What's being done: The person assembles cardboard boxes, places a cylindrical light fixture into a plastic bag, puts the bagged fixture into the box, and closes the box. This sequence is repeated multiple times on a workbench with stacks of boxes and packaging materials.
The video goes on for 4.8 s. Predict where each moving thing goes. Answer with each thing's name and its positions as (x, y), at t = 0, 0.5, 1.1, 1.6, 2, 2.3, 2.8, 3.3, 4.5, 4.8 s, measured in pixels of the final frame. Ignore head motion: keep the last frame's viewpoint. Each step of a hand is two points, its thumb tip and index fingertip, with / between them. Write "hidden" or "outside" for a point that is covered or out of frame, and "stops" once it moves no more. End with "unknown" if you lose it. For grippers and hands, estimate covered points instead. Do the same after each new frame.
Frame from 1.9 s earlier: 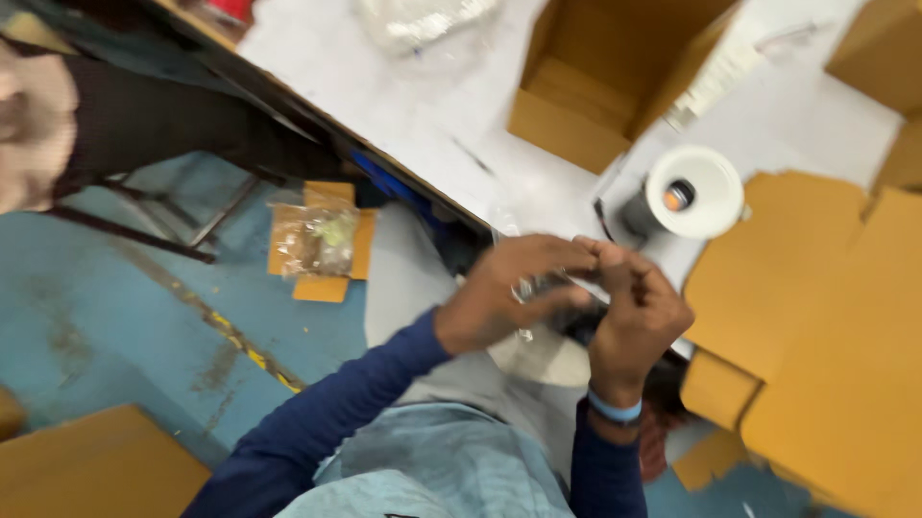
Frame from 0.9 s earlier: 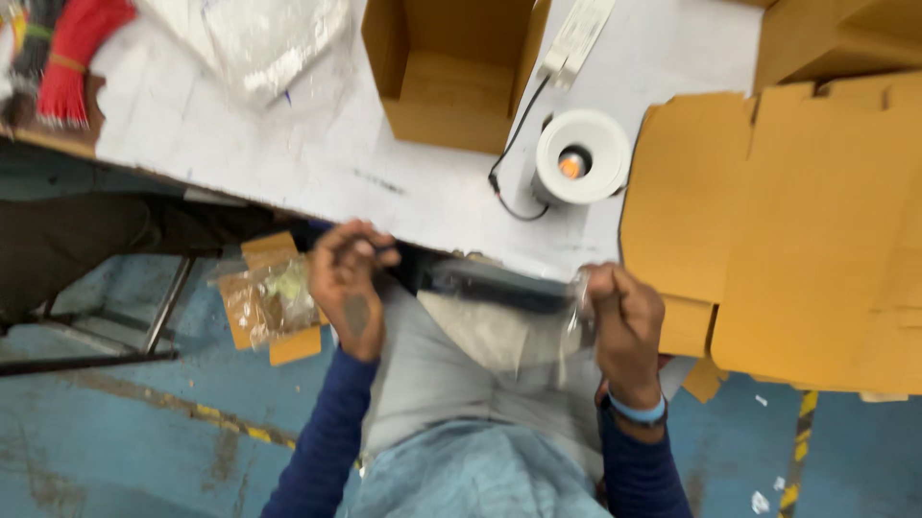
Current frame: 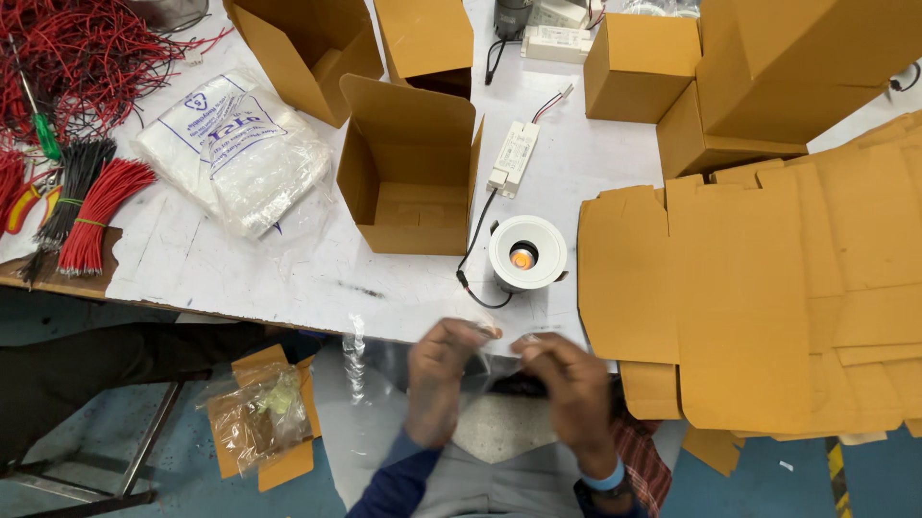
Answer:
clear plastic bag: (418, 367) (480, 407) (528, 320) (535, 331) (527, 313) (527, 304) (524, 297) (710, 292) (416, 220) (422, 259)
white-rimmed cylindrical light fixture: (526, 255) (526, 255) (526, 255) (526, 255) (530, 304) (526, 306) (526, 306) (711, 295) (422, 217) (434, 253)
white LED driver: (513, 157) (513, 157) (513, 157) (513, 157) (513, 157) (513, 157) (513, 157) (508, 262) (445, 279) (432, 285)
left hand: (471, 339)/(477, 337) (466, 319)/(472, 331) (508, 235)/(498, 241) (515, 242)/(511, 238) (490, 277)/(492, 269) (486, 297)/(488, 286) (522, 346)/(506, 285) (500, 366)/(493, 282) (412, 289)/(427, 253) (441, 301)/(427, 245)
right hand: (537, 350)/(522, 349) (538, 349)/(523, 349) (576, 252)/(570, 254) (567, 277)/(556, 270) (537, 309)/(550, 287) (546, 291)/(556, 278) (519, 349)/(525, 311) (757, 350)/(707, 255) (463, 211)/(463, 201) (436, 230)/(421, 173)

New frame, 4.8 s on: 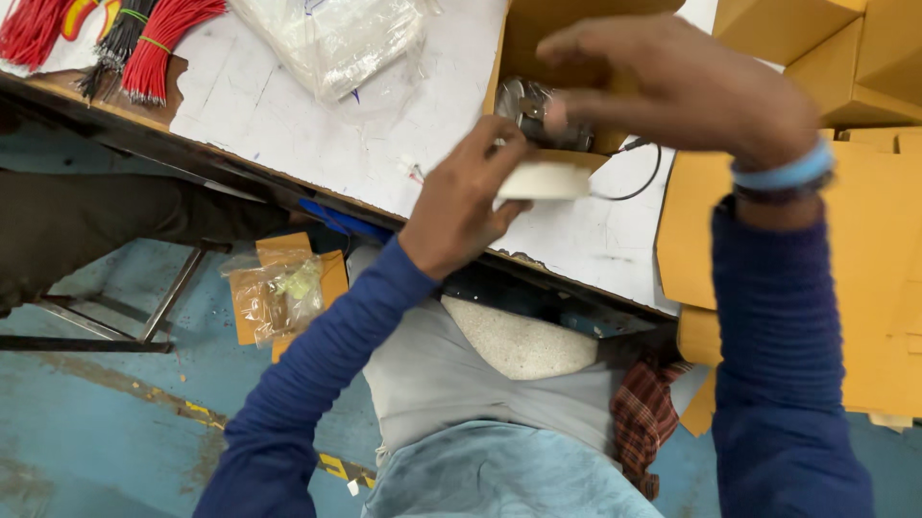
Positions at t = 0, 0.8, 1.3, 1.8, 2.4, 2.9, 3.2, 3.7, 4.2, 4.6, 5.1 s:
white LED driver: (540, 180) (533, 72) (515, 86) (556, 92) (587, 107) (581, 93) (592, 83) (592, 83) hidden hidden hidden
brown cardboard box: (565, 86) (560, 100) (567, 99) (571, 90) (570, 91) (560, 79) (563, 100) (566, 102) stops
left hand: (528, 204)/(537, 138) (559, 172)/(552, 125) (561, 178)/(541, 150) (604, 155)/(586, 92) (577, 121)/(573, 79) (545, 119)/(548, 90) (491, 79)/(520, 44) (553, 105)/outside (551, 106)/(501, 25) (531, 159)/(530, 123) (527, 191)/(538, 156)
right hand: (559, 120)/(552, 53) (576, 63)/(558, 55) (551, 96)/(548, 90) (633, 132)/(664, 114) (641, 113)/(652, 99) (573, 132)/(612, 96) (581, 123)/(632, 73) (568, 120)/(627, 93) (591, 140)/(576, 113) (603, 137)/(593, 134) (590, 151)/(606, 127)

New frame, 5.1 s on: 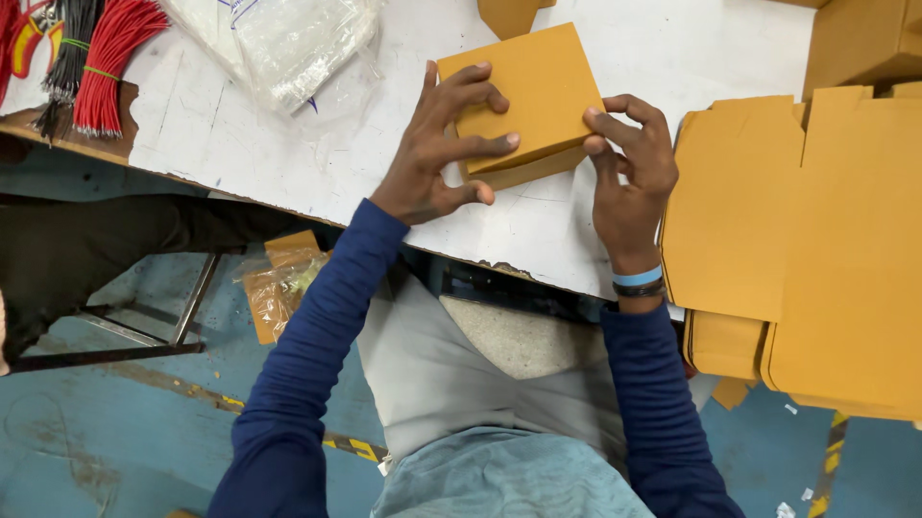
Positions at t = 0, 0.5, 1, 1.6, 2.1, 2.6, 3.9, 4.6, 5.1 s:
brown cardboard box: (521, 108) (538, 103) (748, 7) (796, 18) stops
brown cardboard box: (800, 237) (800, 237) (800, 237) (800, 237) (800, 237) (675, 320) (537, 342) (506, 364) (484, 381)
left hand: (500, 197)/(512, 153) (488, 154)/(469, 75) (511, 168)/(514, 146) (511, 173)/(512, 153) (552, 212)/(554, 182) (597, 193)/(565, 132) (456, 291)/(433, 208) (444, 364)/(436, 286) (461, 371)/(476, 358)
right hand: (572, 142)/(587, 113) (517, 173)/(536, 83) (750, 37)/outside (834, 118)/(912, 99) (853, 239)/outside (783, 422)/(770, 325) (603, 399)/(619, 321) (571, 362)/(592, 328) (516, 390)/(497, 371)

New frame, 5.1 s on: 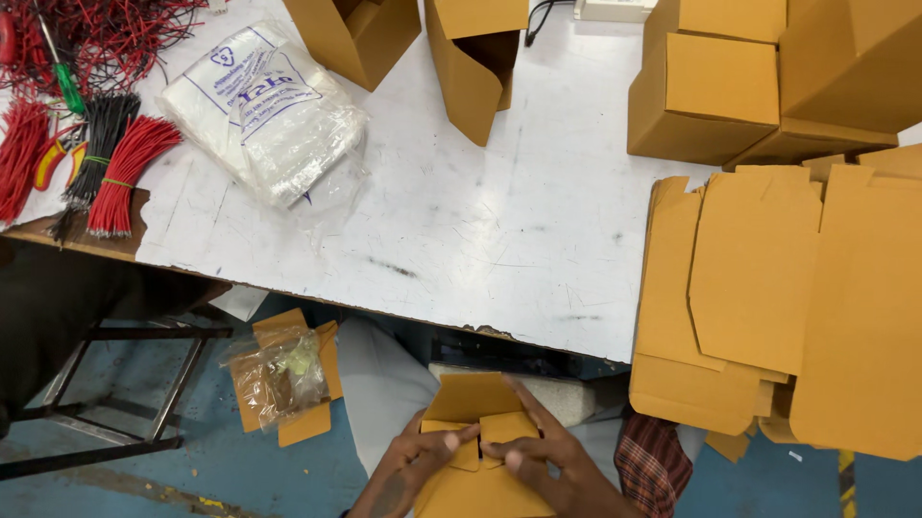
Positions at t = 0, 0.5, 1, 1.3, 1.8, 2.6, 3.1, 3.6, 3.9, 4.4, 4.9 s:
brown cardboard box: (480, 449) (485, 472) (484, 495) (490, 491) (478, 484) (497, 169) (521, 158) (485, 214) (488, 205) (408, 155) (408, 161)
white-rimmed cylindrical light fixture: hidden hidden hidden hidden hidden hidden hidden hidden hidden outside (560, 35)
white LED driver: (612, 9) (612, 9) (612, 9) (612, 9) (612, 9) (612, 9) (612, 9) (612, 9) (612, 9) (612, 9) (602, 42)
left hand: (456, 441)/(470, 426) (468, 478)/(470, 463) (484, 498)/(470, 472) outside/(475, 492) outside/(458, 461) (466, 238)/(399, 130) (505, 240)/(437, 125) (489, 289)/(426, 178) (492, 296)/(419, 182) (455, 233)/(351, 176) (453, 238)/(352, 178)
right hand: (513, 455)/(492, 438) (516, 473)/(504, 449) (499, 476)/(513, 448) (514, 462)/(531, 447) (512, 440)/(513, 403) (526, 193)/(515, 185) (498, 172)/(500, 160) (479, 166)/(475, 83) (499, 189)/(503, 112) (535, 51)/(535, 27) (536, 156)/(539, 124)

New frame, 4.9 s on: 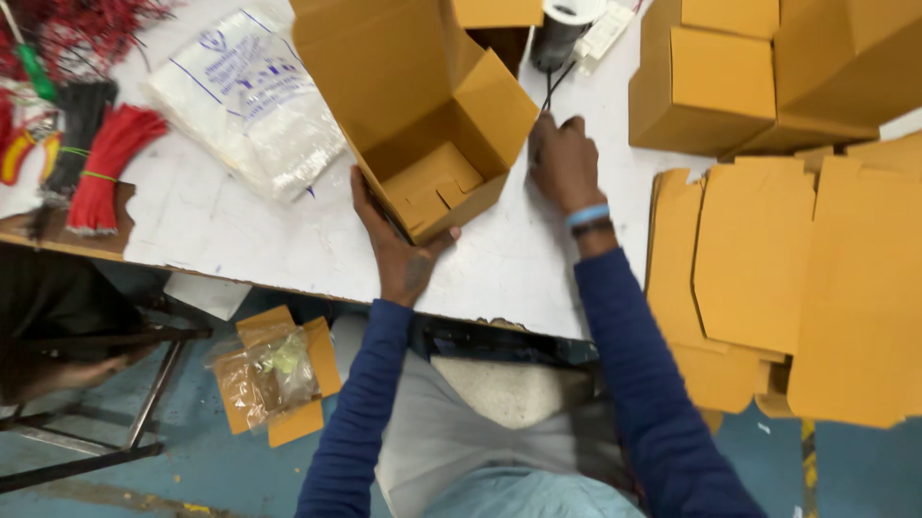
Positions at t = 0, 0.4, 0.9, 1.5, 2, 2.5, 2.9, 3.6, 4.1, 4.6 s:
brown cardboard box: (425, 151) (411, 154) (428, 198) (428, 198) (428, 198) (454, 194) (520, 126) (520, 126) (513, 113) (402, 125)
white-rimmed cylindrical light fixture: (562, 26) (550, 142) (482, 282) (488, 275) (595, 220) (589, 229) stops
white LED driver: (604, 35) (603, 128) (597, 141) (588, 130) (608, 103) stops
clear plastic bag: hidden hidden hidden hidden hidden hidden hidden hidden (262, 119) (378, 303)
left hand: (460, 229)/(357, 169) (447, 220)/(333, 176) (519, 302)/(436, 239) (511, 299)/(457, 241) (381, 208)/(398, 209) (369, 197)/(334, 184) (283, 94)/(283, 90) (244, 83)/(239, 69) (291, 130)/(277, 129) (421, 276)/(421, 289)
right hand: (536, 148)/(539, 115) (547, 179)/(586, 132) (562, 205)/(568, 177) (580, 128)/(585, 128) (613, 232)/(610, 216) (628, 253)/(628, 245) (476, 252)/(508, 211) (471, 241)/(542, 183) (466, 205)/(564, 161) (441, 283)/(440, 272)

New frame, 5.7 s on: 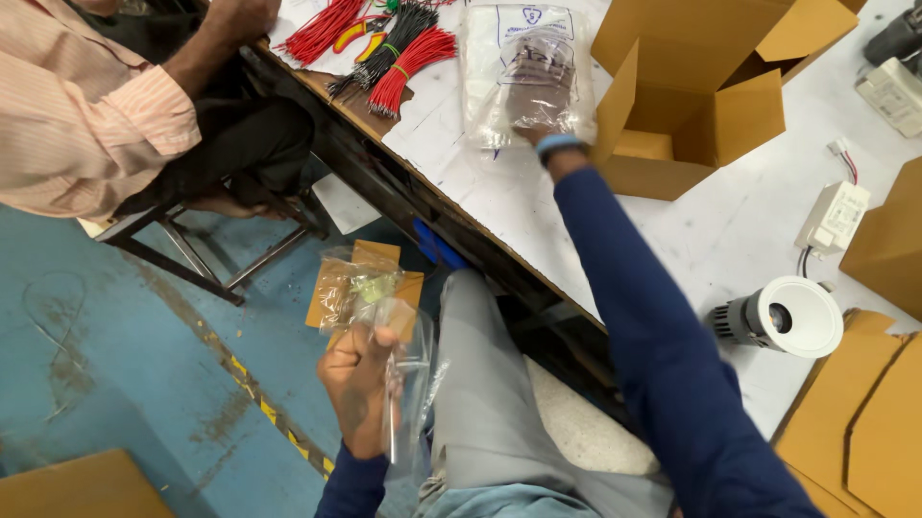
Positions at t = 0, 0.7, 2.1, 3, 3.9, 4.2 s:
clear plastic bag: (403, 381) (541, 328) (730, 490) (744, 322) (742, 324) (768, 339)
left hand: (379, 331)/(377, 368) (599, 362)/(574, 368) (709, 412)/(712, 407) (762, 261)/(731, 263) (781, 263)/(761, 269) (753, 251)/(728, 255)
right hand: (516, 95)/(514, 71) (642, 376)/(634, 371) (801, 457)/(792, 468) (848, 290)/(825, 297) (827, 287)/(805, 282) (770, 316)/(801, 314)

